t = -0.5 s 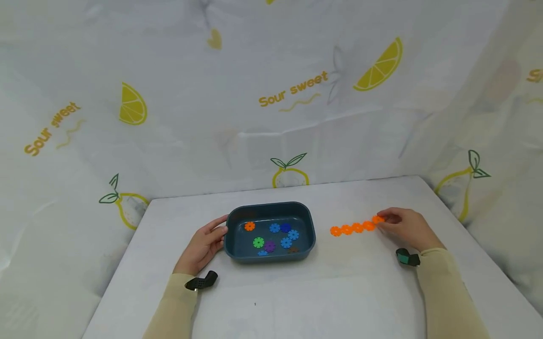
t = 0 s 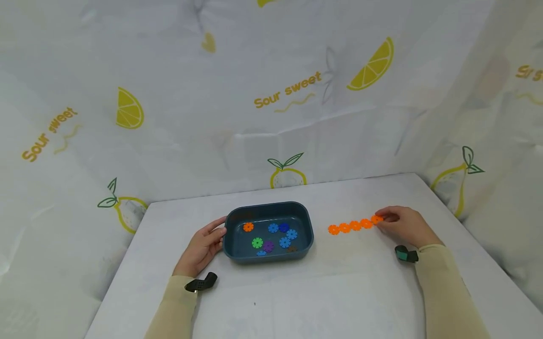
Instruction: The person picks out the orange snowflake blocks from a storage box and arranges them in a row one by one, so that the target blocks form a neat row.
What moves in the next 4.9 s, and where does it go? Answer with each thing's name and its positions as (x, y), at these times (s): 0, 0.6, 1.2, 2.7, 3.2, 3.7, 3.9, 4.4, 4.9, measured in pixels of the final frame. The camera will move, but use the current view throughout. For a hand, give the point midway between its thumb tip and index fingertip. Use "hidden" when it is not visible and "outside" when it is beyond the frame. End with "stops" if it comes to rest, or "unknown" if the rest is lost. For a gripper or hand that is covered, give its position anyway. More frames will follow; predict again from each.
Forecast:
right hand: (383, 221) (383, 222) (383, 222) (328, 202) (268, 218) (255, 230) (255, 231) (253, 231) (250, 232)

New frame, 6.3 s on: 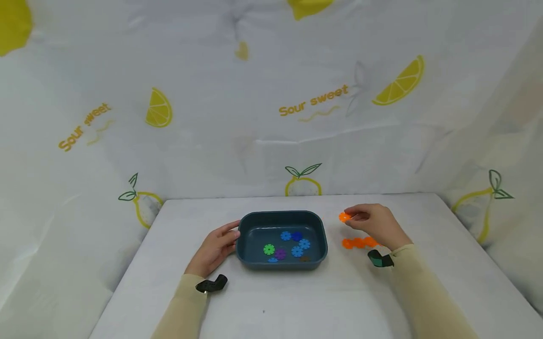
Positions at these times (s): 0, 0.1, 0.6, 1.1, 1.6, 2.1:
orange snowflake block: (344, 217) (356, 217) (396, 229) (404, 234) stops
right hand: (352, 219) (363, 220) (404, 233) (413, 237) stops

